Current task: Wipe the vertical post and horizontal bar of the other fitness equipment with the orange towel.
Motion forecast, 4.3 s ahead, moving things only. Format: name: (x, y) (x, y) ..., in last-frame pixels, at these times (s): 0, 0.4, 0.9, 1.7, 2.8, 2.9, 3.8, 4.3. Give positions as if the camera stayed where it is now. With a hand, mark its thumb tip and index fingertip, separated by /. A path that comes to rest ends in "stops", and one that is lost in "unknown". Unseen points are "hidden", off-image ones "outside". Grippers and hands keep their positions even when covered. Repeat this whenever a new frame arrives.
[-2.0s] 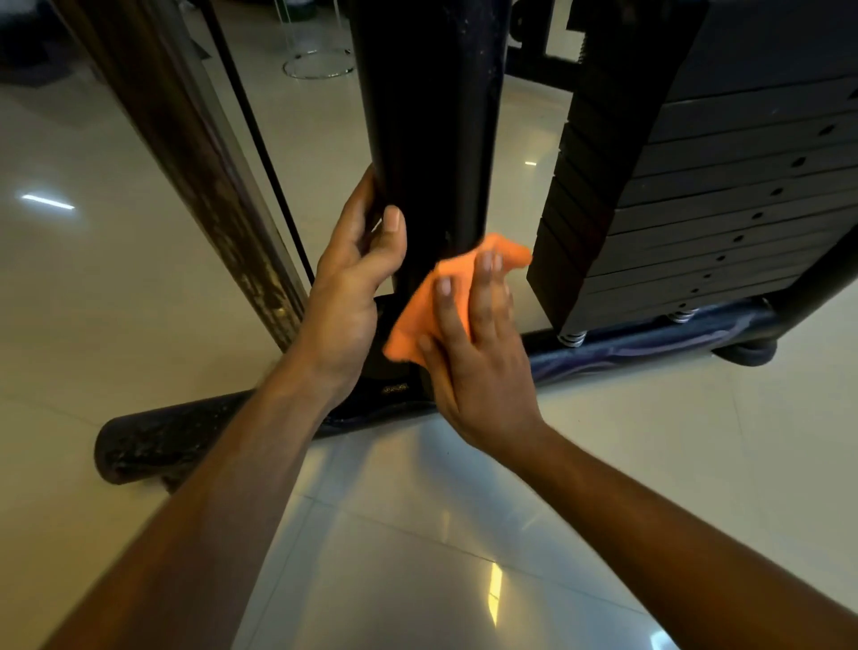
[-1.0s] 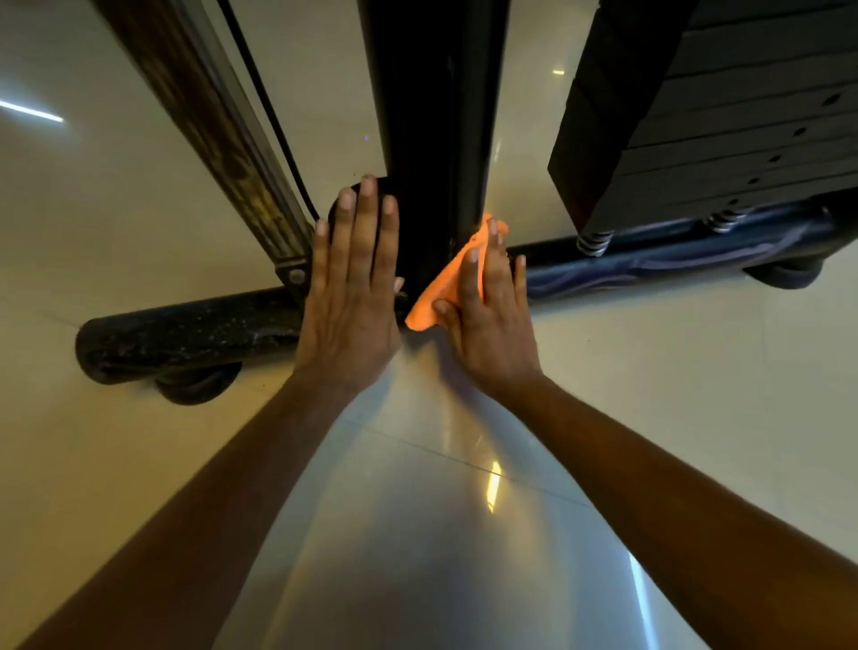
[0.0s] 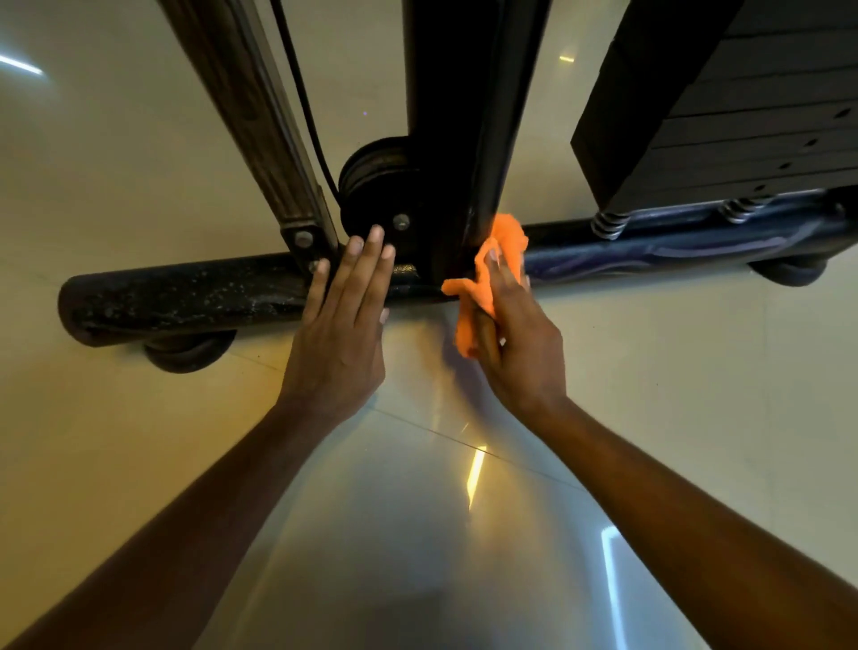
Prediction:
orange towel: (485, 279) (399, 293) (384, 290) (394, 288) (225, 287) (233, 286) (147, 295) (126, 294)
left hand: (377, 308)/(376, 242) (284, 317)/(262, 285) (281, 308)/(272, 260) (272, 304)/(258, 255) (137, 326)/(94, 284) (125, 318)/(65, 285) outside/(75, 310) outside/(72, 309)
right hand: (471, 315)/(501, 251) (356, 332)/(367, 275) (338, 280)/(357, 243) (356, 308)/(358, 250) (170, 300)/(182, 260) (197, 316)/(194, 259) (100, 331)/(93, 268) (67, 330)/(69, 270)

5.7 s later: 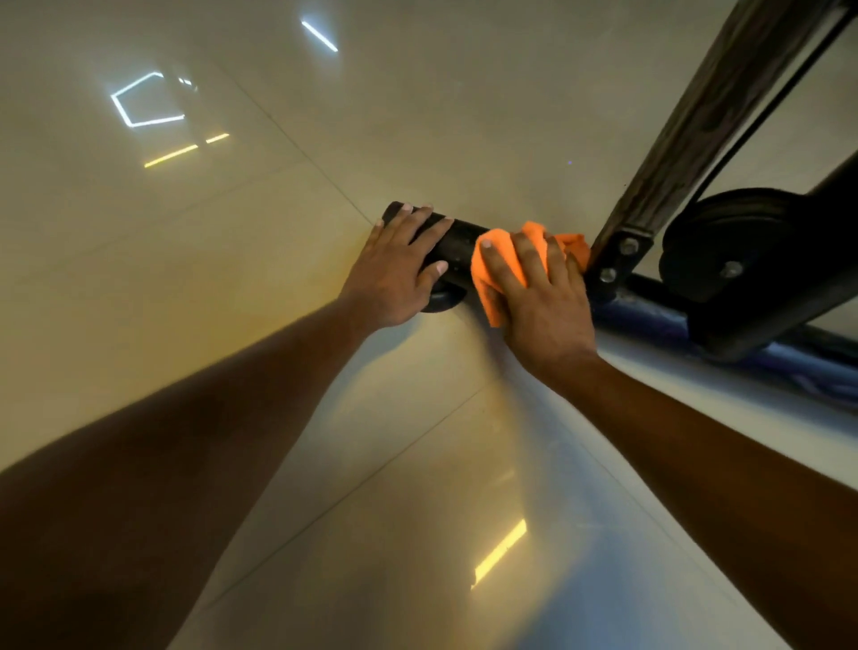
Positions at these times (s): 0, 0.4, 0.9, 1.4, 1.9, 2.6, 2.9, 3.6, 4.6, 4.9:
orange towel: (523, 265) (532, 275) (697, 402) outside outside (851, 375) outside outside outside outside
left hand: (440, 262)/(441, 215) (469, 281)/(469, 232) (641, 374)/(656, 315) (808, 373)/outside (728, 351)/(820, 319) (753, 359)/(827, 317) (755, 365)/(832, 320) outside outside outside
right hand: (501, 301)/(497, 235) (515, 310)/(501, 249) (690, 392)/(684, 341) outside (807, 396)/(847, 345) (782, 387)/(806, 334) (800, 371)/(837, 322) outside outside outside

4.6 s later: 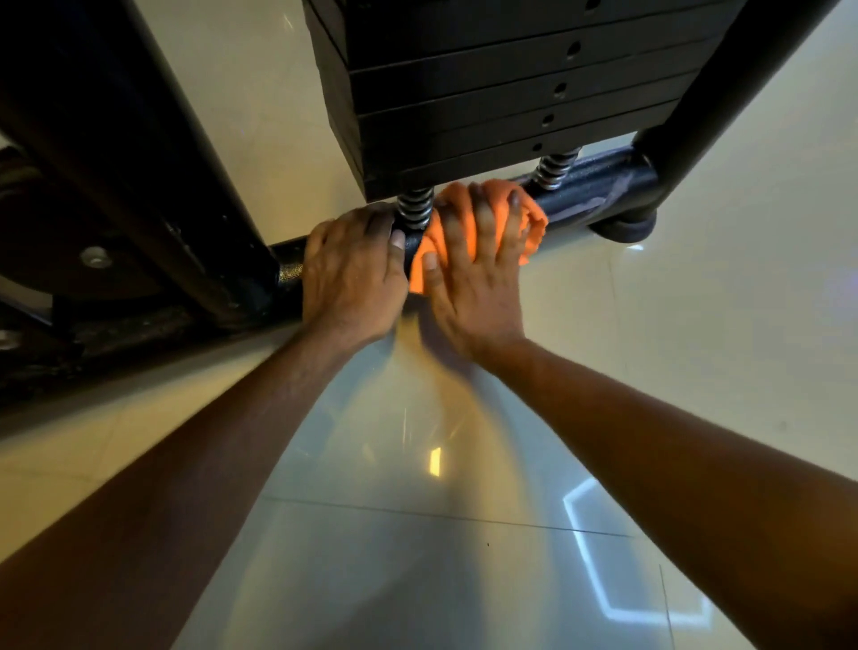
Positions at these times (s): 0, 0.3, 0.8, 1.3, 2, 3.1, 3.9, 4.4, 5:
orange towel: (479, 228) (511, 218) (490, 228) (499, 219) (629, 264) (603, 200) (608, 195) (619, 196) (625, 196)
left hand: (394, 232)/(388, 215) (416, 251)/(386, 218) (406, 271)/(378, 216) (410, 272)/(381, 219) (523, 270)/(513, 220) (536, 222)/(509, 179) (537, 220)/(524, 176) (530, 213)/(521, 172) (542, 220)/(523, 174)
right hand: (438, 249)/(459, 195) (479, 237)/(488, 180) (451, 249)/(459, 196) (464, 249)/(465, 192) (613, 251)/(598, 267) (562, 221)/(588, 168) (568, 223)/(582, 165) (573, 222)/(596, 163) (584, 215)/(613, 160)

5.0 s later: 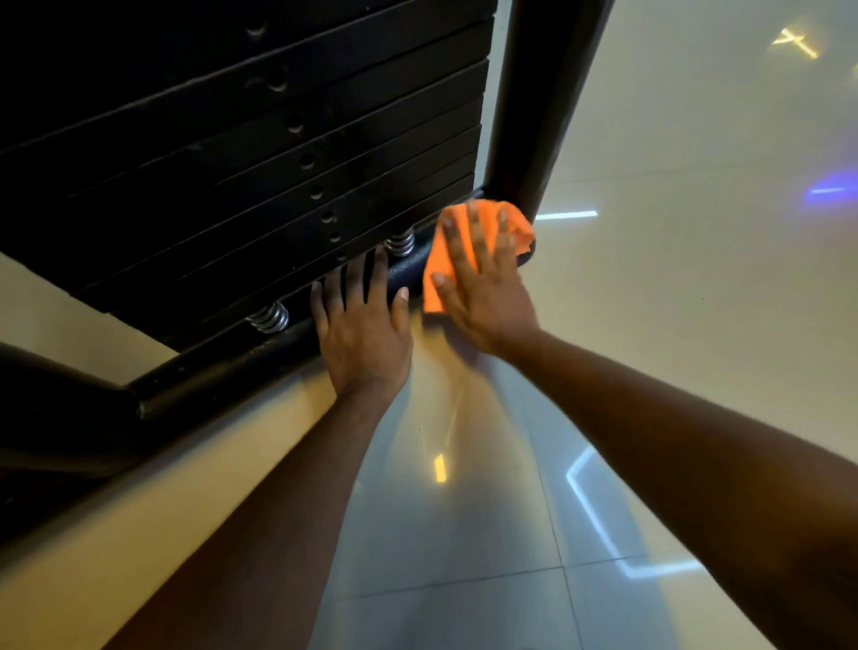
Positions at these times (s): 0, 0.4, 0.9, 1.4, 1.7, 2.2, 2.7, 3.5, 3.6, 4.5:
orange towel: (475, 247) (470, 253) (485, 241) (471, 243) (473, 234) (502, 307) hidden hidden hidden hidden
left hand: (398, 290)/(371, 250) (380, 289)/(368, 249) (406, 288)/(370, 252) (393, 285)/(370, 253) (391, 284)/(368, 250) (422, 345)/(410, 294) unknown
right hand: (441, 271)/(456, 215) (436, 281)/(462, 226) (453, 262)/(467, 208) (436, 272)/(429, 223) (435, 252)/(437, 212) (491, 305)/(472, 289) unknown

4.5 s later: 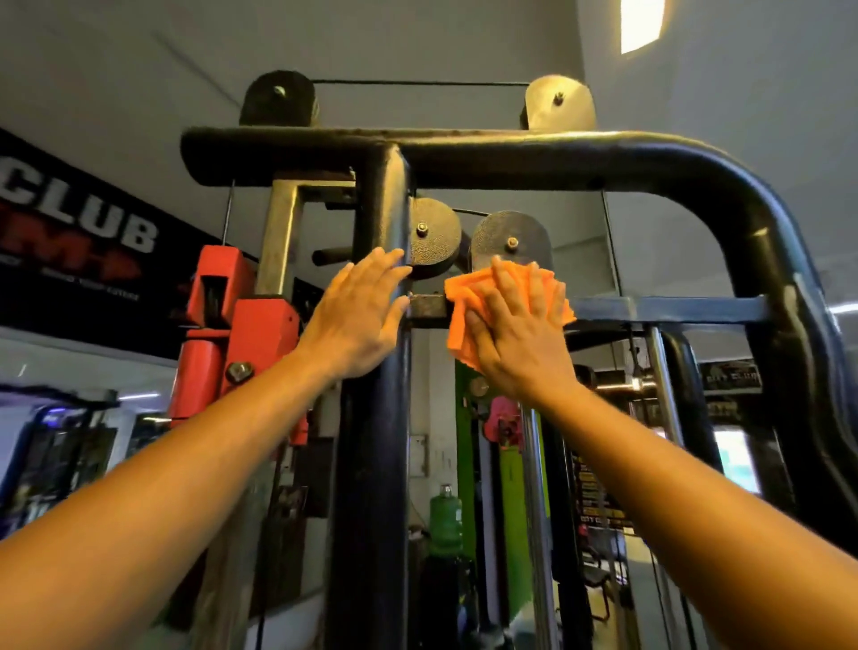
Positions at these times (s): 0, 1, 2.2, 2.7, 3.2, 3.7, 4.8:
orange towel: (504, 308) (451, 305) (513, 282) (520, 300) (525, 303) (584, 315) (721, 319)
left hand: (405, 298)/(404, 261) (395, 298)/(407, 267) (447, 273)/(448, 230) (468, 288)/(466, 244) (463, 294)/(473, 250) (487, 312)/(506, 271) (609, 319)/(613, 283)
right hand: (471, 314)/(472, 279) (409, 324)/(412, 284) (495, 293)/(496, 247) (504, 310)/(498, 266) (505, 315)/(502, 267) (552, 319)/(560, 275) (697, 308)/(694, 274)

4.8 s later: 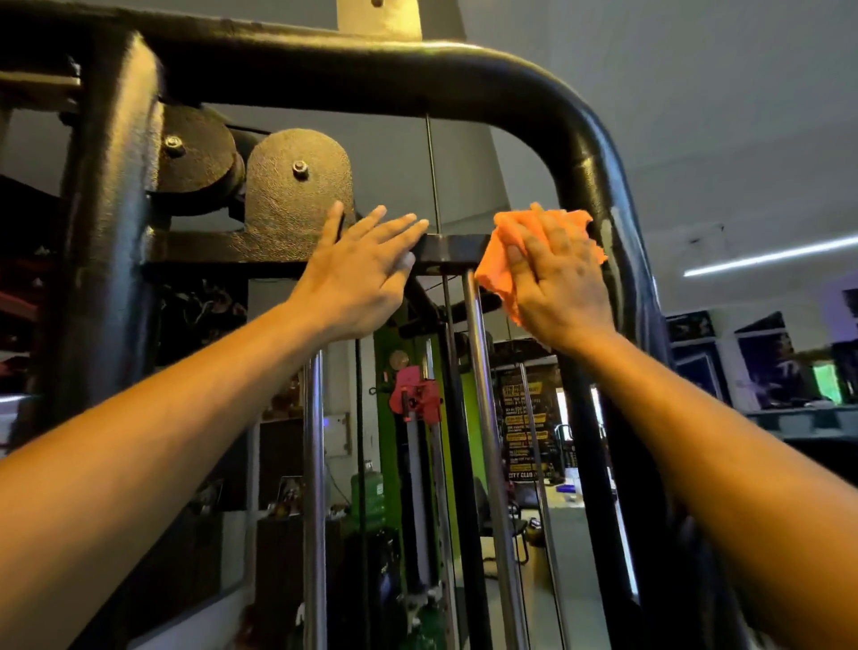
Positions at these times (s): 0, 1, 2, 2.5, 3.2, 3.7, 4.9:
orange towel: (536, 257) (589, 240) (616, 238) (610, 222) (602, 194) (626, 230) (662, 407)
left hand: (409, 257)/(423, 218) (496, 253)/(512, 214) (591, 178)/(588, 193) (567, 120)/(562, 151) (571, 128)/(557, 160) (592, 137)/(573, 164) (605, 283)/(607, 312)
right hand: (510, 244)/(512, 207) (564, 254)/(562, 211) (598, 229)/(616, 178) (600, 200)/(621, 155) (602, 185)/(624, 145) (598, 226)/(624, 171) (640, 412)/(666, 350)

